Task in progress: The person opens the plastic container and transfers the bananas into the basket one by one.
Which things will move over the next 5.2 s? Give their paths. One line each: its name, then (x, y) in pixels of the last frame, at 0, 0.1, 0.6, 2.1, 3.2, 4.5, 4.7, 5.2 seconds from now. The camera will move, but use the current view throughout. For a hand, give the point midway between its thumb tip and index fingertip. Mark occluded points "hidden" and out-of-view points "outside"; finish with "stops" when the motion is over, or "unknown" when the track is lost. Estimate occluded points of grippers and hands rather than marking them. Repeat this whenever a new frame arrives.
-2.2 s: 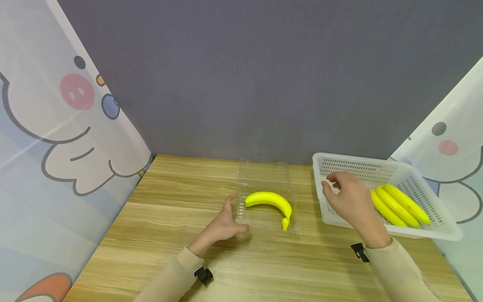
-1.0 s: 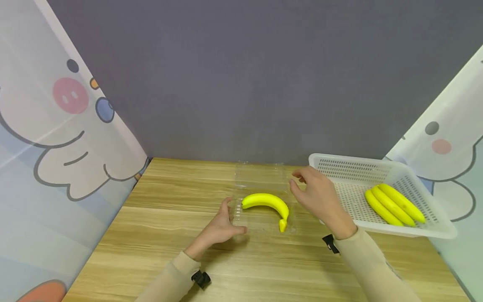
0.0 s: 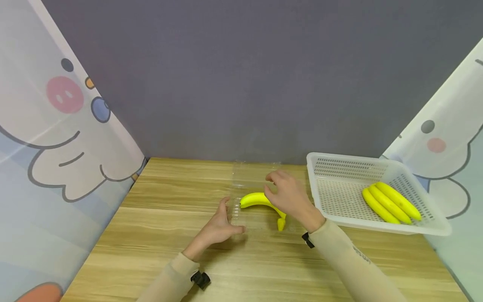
single yellow banana: (267, 200) (267, 200) (267, 200) (262, 206) (259, 210) (262, 200) (263, 198) (264, 192)
right hand: (265, 186) (264, 187) (258, 192) (249, 211) (245, 216) (249, 203) (250, 199) (251, 194)

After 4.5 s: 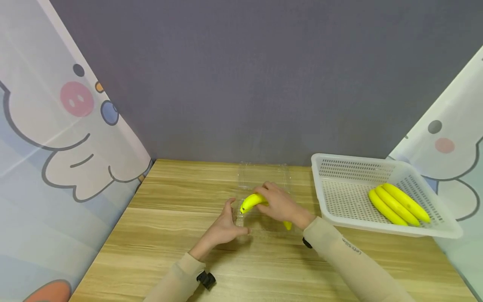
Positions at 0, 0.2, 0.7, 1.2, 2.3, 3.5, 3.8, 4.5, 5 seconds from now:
single yellow banana: (267, 201) (268, 199) (269, 192) (271, 185) (290, 175) (317, 177) (324, 178) (338, 178) (351, 178)
right hand: (254, 204) (255, 200) (256, 195) (259, 186) (281, 176) (307, 177) (314, 179) (330, 178) (345, 178)

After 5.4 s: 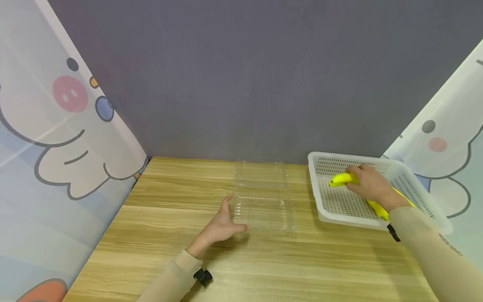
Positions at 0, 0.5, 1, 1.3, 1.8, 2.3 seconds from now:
single yellow banana: (356, 180) (360, 186) (359, 193) (356, 194) (355, 195) hidden
right hand: (351, 180) (356, 187) (355, 193) (352, 195) (352, 196) unknown

